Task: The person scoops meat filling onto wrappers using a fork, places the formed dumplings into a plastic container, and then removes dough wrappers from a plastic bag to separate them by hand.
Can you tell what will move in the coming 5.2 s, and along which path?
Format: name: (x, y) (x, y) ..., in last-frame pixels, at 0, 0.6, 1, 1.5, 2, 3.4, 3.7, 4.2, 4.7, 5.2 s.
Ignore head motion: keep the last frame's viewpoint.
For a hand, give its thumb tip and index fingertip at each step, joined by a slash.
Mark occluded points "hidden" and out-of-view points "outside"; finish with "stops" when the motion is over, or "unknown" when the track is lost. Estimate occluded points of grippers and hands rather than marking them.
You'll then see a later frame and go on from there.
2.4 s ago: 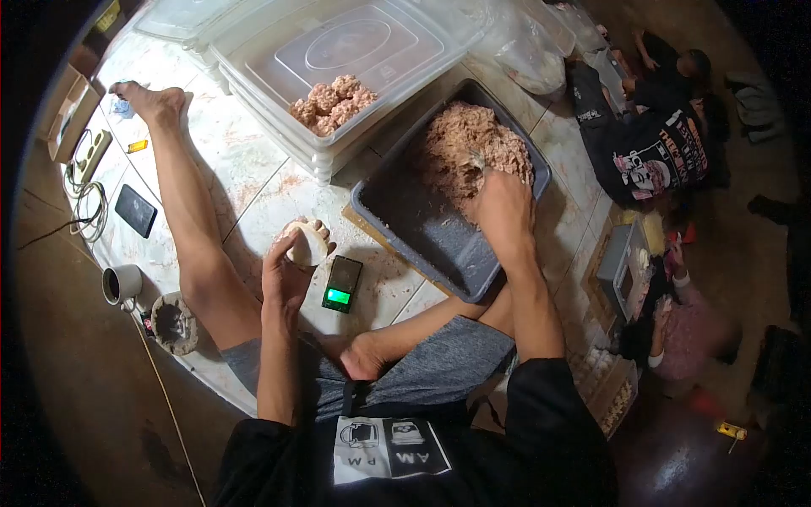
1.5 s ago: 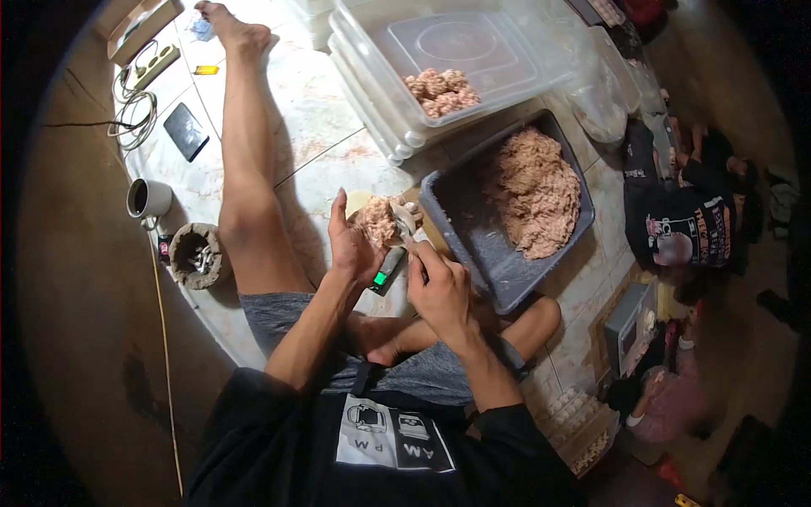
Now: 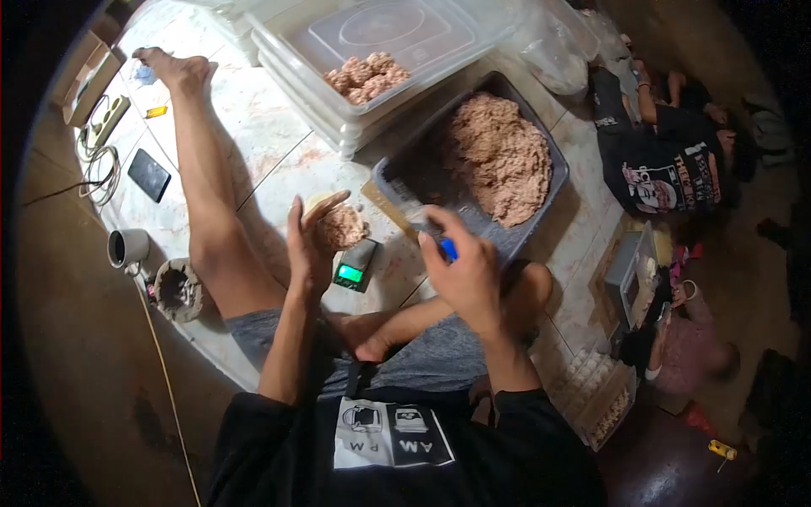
blue-handled metal fork: (428, 232) (380, 231) (387, 235) (397, 264) (373, 248) (395, 276) (419, 248) (426, 219) (428, 221) (405, 242)
dumpling wrapper with meat filling: (340, 227) (361, 256) (355, 264) (343, 236) (341, 242) (350, 246) (328, 232) (357, 241) stops
left hand: (298, 197)/(351, 195) (327, 212)/(363, 207) (321, 217)/(344, 212) (370, 233)/(353, 225) (379, 252)/(357, 237) (394, 265)/(367, 251) (370, 240)/(351, 235) (383, 255)/(367, 245) (382, 246)/(365, 246) (386, 251)/(371, 242)
right hand: (420, 239)/(427, 227) (370, 257)/(384, 261) (374, 267)/(393, 270) (394, 260)/(386, 244) (399, 271)/(390, 263) (392, 288)/(394, 283) (421, 261)/(427, 259) (435, 229)/(437, 236) (436, 236)/(445, 242) (419, 251)/(426, 251)

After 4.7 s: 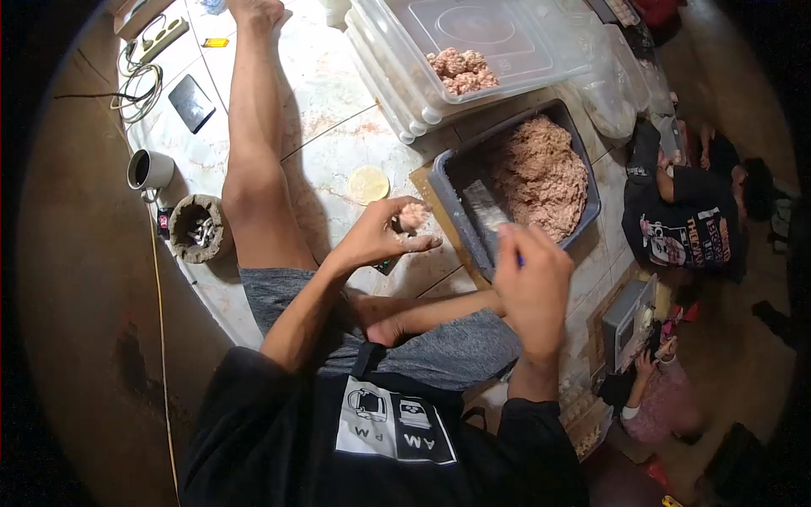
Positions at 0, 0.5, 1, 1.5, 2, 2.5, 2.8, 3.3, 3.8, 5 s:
blue-handled metal fork: (494, 221) (467, 234) (518, 220) (526, 210) (514, 206) (503, 202) (503, 206) (501, 213) (500, 221) (418, 227)
dumpling wrapper with meat filling: (411, 217) (411, 217) (312, 184) (393, 228) stops
dumpling wrapper with meat filling: hidden hidden hidden hidden (378, 187) (375, 189) (339, 176) (368, 184) (368, 184) (389, 203)
left hand: (433, 234)/(415, 228) (437, 239)/(425, 226) (352, 172)/(340, 185) (395, 248)/(398, 215) (383, 191)/(379, 176) (374, 178)/(375, 167) (319, 151)/(348, 154) (360, 162)/(377, 161) (359, 163)/(380, 162) (350, 168)/(407, 186)
right hand: (500, 235)/(503, 243) (481, 245)/(483, 247) (525, 232)/(523, 229) (529, 222)/(532, 207) (500, 192)/(501, 204) (501, 222)/(500, 219) (535, 220)/(533, 217) (524, 227)/(524, 227) (513, 233)/(509, 224) (432, 241)/(431, 235)

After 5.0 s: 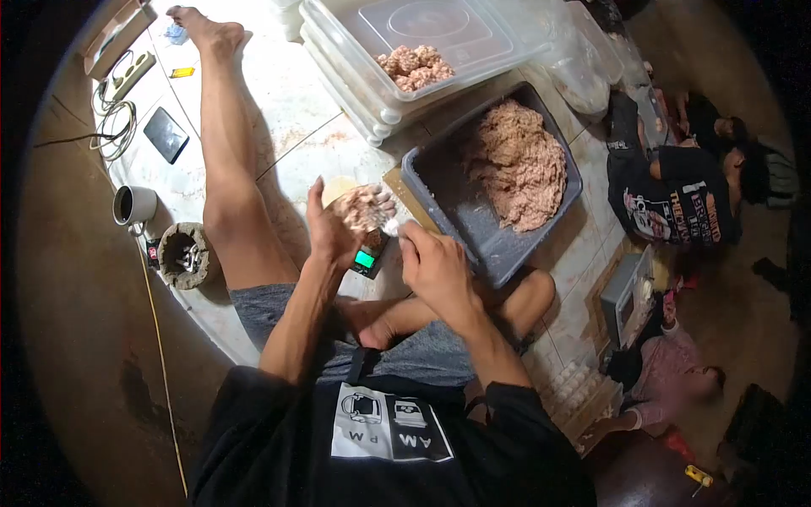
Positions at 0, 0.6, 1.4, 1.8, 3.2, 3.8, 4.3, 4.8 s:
blue-handled metal fork: (392, 228) (471, 198) (400, 219) (390, 217) (414, 230) (426, 239) (417, 239) (445, 233)
dumpling wrapper with meat filling: (361, 208) (327, 194) (366, 201) (364, 209) (377, 224) (364, 216) (382, 224) (380, 217)
left hand: (320, 179)/(377, 189) (287, 171)/(334, 165) (322, 174)/(376, 178) (320, 173)/(379, 188) (396, 238)/(389, 223) (406, 239)/(384, 205) (409, 247)/(393, 225) (408, 232)/(386, 216)
right hand: (406, 240)/(405, 234) (484, 209)/(485, 204) (419, 231)/(414, 222) (403, 223)/(404, 217) (424, 243)/(424, 247) (429, 260)/(425, 253) (424, 257)/(425, 258) (446, 247)/(449, 249)

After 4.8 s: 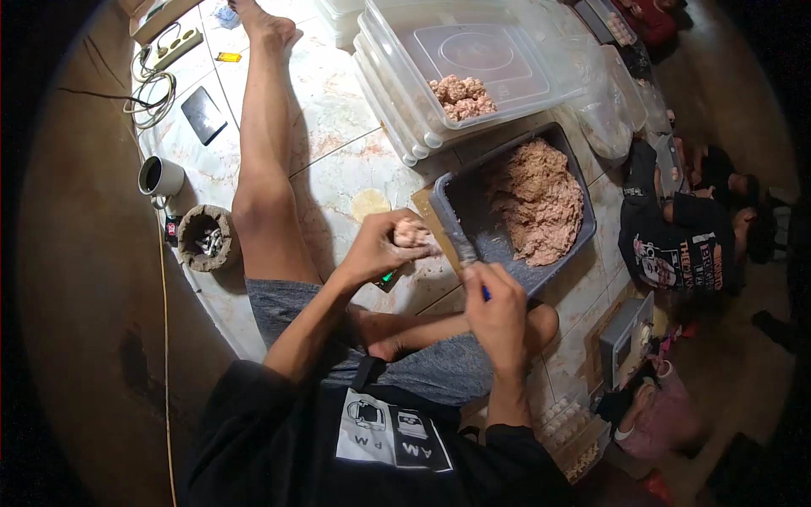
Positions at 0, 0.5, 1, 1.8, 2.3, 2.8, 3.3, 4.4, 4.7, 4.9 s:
blue-handled metal fork: (468, 257) (462, 246) (470, 239) (481, 243) (481, 243) (481, 243) (481, 243) (481, 243) (481, 239) (507, 222)
dumpling wrapper with meat filling: hidden hidden hidden hidden (512, 83) (489, 92) (499, 99) hidden hidden hidden
dumpling wrapper with meat filling: (409, 233) (414, 233) (405, 226) (367, 211) (407, 252) (401, 250) (395, 248) hidden hidden hidden
dumpling wrapper with meat filling: hidden hidden hidden hidden hidden hidden hidden (359, 195) (374, 204) (374, 213)
left hand: (434, 252)/(415, 233) (435, 252)/(415, 241) (428, 248)/(415, 239) (403, 214)/(392, 211) (405, 266)/(411, 242) (415, 267)/(410, 225) (381, 220)/(383, 207) (356, 181)/(367, 174) (372, 189)/(385, 180) (368, 197)/(383, 191)
right hand: (470, 271)/(471, 273) (475, 261)/(476, 268) (487, 253)/(490, 262) (385, 257)/(390, 244) (498, 75)/(514, 73) (481, 76)/(494, 78) (392, 274)/(387, 255) (519, 80)/(533, 67) (476, 241)/(485, 241) (504, 228)/(507, 223)

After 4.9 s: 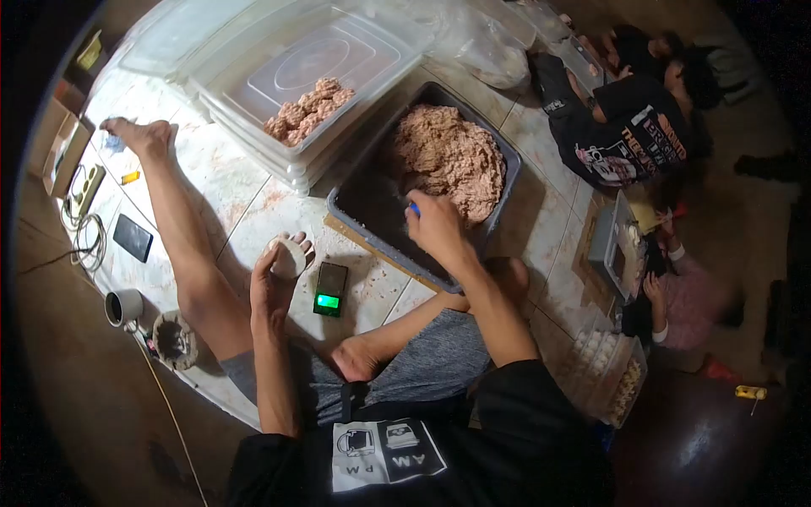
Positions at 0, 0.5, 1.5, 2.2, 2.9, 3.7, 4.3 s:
blue-handled metal fork: (411, 203) (387, 219) (331, 261) (339, 267) (424, 218) (326, 267) (336, 265)
dumpling wrapper with meat filling: (286, 257) (280, 252) (291, 248) (300, 253) (304, 255) (318, 261) (294, 249)
left hand: (273, 247)/(287, 233) (264, 241)/(276, 230) (298, 243)/(303, 228) (301, 249)/(320, 227) (290, 236)/(306, 230) (270, 237)/(330, 241) (258, 244)/(294, 226)
right hand: (412, 210)/(413, 203) (378, 173)/(382, 186) (359, 277)/(346, 257) (349, 279)/(340, 269) (434, 222)/(433, 208) (350, 279)/(338, 266) (355, 276)/(350, 264)

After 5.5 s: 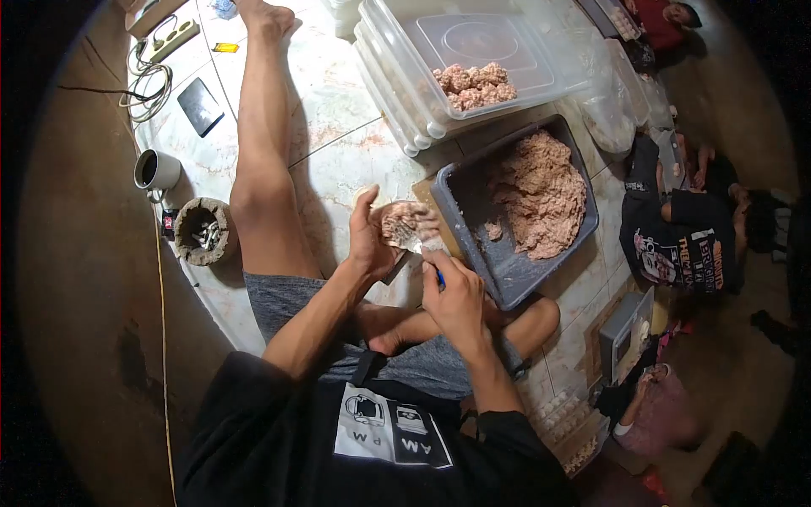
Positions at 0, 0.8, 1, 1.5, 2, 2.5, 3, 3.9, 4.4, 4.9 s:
blue-handled metal fork: (421, 251) (449, 239) (442, 226) (478, 243) (447, 254) (464, 261) (445, 259) (434, 264) (448, 252) (432, 262)
dumpling wrapper with meat filling: (400, 226) (394, 225) (420, 260) (399, 219) (401, 226) (413, 225) (414, 247) (405, 235) (410, 240) (413, 238)
left hand: (370, 188)/(421, 208) (370, 179)/(422, 193) (408, 202)/(446, 219) (419, 237)/(414, 211) (427, 245)/(418, 229) (435, 258)/(425, 219) (438, 263)/(434, 248) (445, 258)/(421, 250) (425, 254)/(408, 251) (425, 250)/(407, 245)
right hand: (439, 268)/(434, 256) (450, 251)/(458, 239) (435, 241)/(441, 241) (475, 254)/(473, 246) (464, 272)/(462, 271) (461, 274)/(458, 267) (464, 280)/(461, 263) (437, 286)/(433, 279) (458, 267)/(467, 273) (447, 274)/(452, 279)

